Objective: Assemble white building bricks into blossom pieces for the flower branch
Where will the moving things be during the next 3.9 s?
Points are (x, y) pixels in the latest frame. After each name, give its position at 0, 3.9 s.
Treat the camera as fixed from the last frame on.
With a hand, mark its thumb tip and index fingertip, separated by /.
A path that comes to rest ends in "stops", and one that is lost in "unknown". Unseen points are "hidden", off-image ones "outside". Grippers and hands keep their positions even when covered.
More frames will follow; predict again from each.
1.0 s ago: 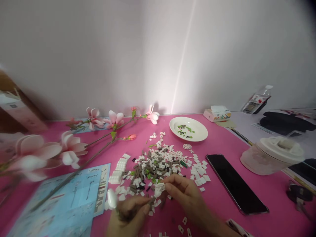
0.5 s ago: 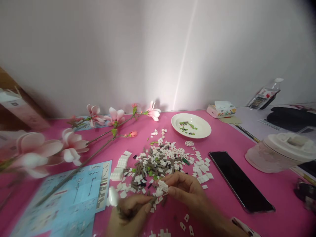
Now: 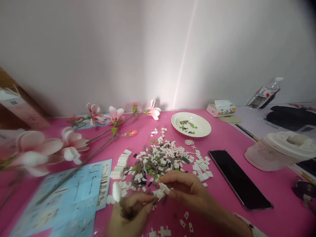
brown brick branch with white bud: (126, 213) outside
round white brick blossom base: (162, 191) (155, 210)
left hand: (151, 203)/(153, 201) (152, 218)/(150, 225)
right hand: (168, 193)/(161, 182) (158, 218)/(150, 201)

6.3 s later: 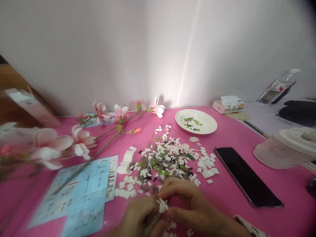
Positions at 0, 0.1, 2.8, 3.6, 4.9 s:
brown brick branch with white bud: (151, 226) (153, 224) hidden (163, 231) hidden
round white brick blossom base: (162, 206) (165, 202) (169, 214) (167, 209) (175, 210)
right hand: (166, 214)/(158, 200) (168, 208)/(161, 196) (175, 224)/(165, 201) (177, 220)/(165, 199) (180, 222)/(172, 197)

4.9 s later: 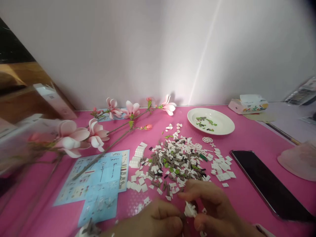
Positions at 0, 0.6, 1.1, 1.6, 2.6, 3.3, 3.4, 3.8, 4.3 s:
brown brick branch with white bud: hidden (158, 209) (162, 202) (170, 200) (160, 198) (162, 200) (163, 200) (164, 200) (160, 199)
round white brick blossom base: (190, 210) (158, 164) (154, 159) (153, 162) (152, 159) (153, 159) (153, 160) (154, 160) (152, 164)
left hand: (184, 223)/outside (157, 173)/(168, 182) (158, 176)/(166, 166) (168, 190)/(168, 167) (155, 170)/(155, 170) (157, 174)/(156, 167) (157, 174)/(157, 166) (158, 177)/(158, 167) (154, 172)/(160, 174)
right hand: (196, 223)/(186, 196) (194, 183)/(180, 186) (189, 182)/(186, 170) (194, 181)/(194, 166) (194, 186)/(177, 188) (196, 185)/(183, 195) (197, 188)/(184, 197) (198, 197)/(186, 202) (192, 208)/(174, 205)

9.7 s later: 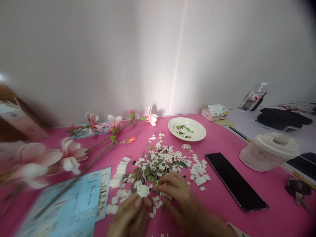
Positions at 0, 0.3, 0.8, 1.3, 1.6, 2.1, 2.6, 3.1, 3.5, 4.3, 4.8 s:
brown brick branch with white bud: (138, 212) (130, 203) (128, 206) (129, 203) stops
round white brick blossom base: (143, 191) (136, 181) stops
left hand: (141, 193)/(145, 202) (134, 184)/(143, 191) (133, 184)/(142, 190) (135, 183)/(142, 190) (136, 184)/(141, 190) (134, 184)/(141, 192) stops
right hand: (165, 194)/(154, 190) (166, 198)/(153, 180) (164, 191)/(159, 172) (165, 193)/(156, 179) (167, 189)/(156, 180) (164, 185)/(165, 164) (167, 185)/(158, 173) (169, 183)/(158, 176) (166, 189)/(155, 184) (166, 191)/(153, 186) (164, 196)/(151, 188)

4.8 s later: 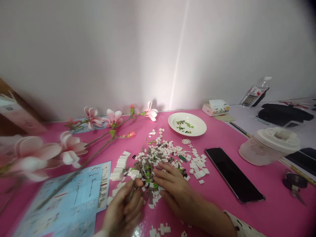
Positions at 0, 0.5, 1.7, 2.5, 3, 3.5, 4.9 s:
brown brick branch with white bud: (129, 196) (128, 197) (126, 200) (123, 202) (121, 199) (121, 200) (123, 197)
round white brick blossom base: (134, 174) (133, 174) (133, 173) (131, 172) (126, 171) stops
left hand: (133, 179)/(142, 184) (134, 180)/(141, 184) (134, 179)/(141, 183) (131, 178)/(138, 181) (127, 176)/(135, 179) stops
right hand: (163, 188)/(151, 181) (163, 189)/(153, 188) (162, 185)/(158, 192) (161, 192)/(160, 202) (159, 206)/(152, 208) (155, 209)/(145, 197) (158, 193)/(155, 194)

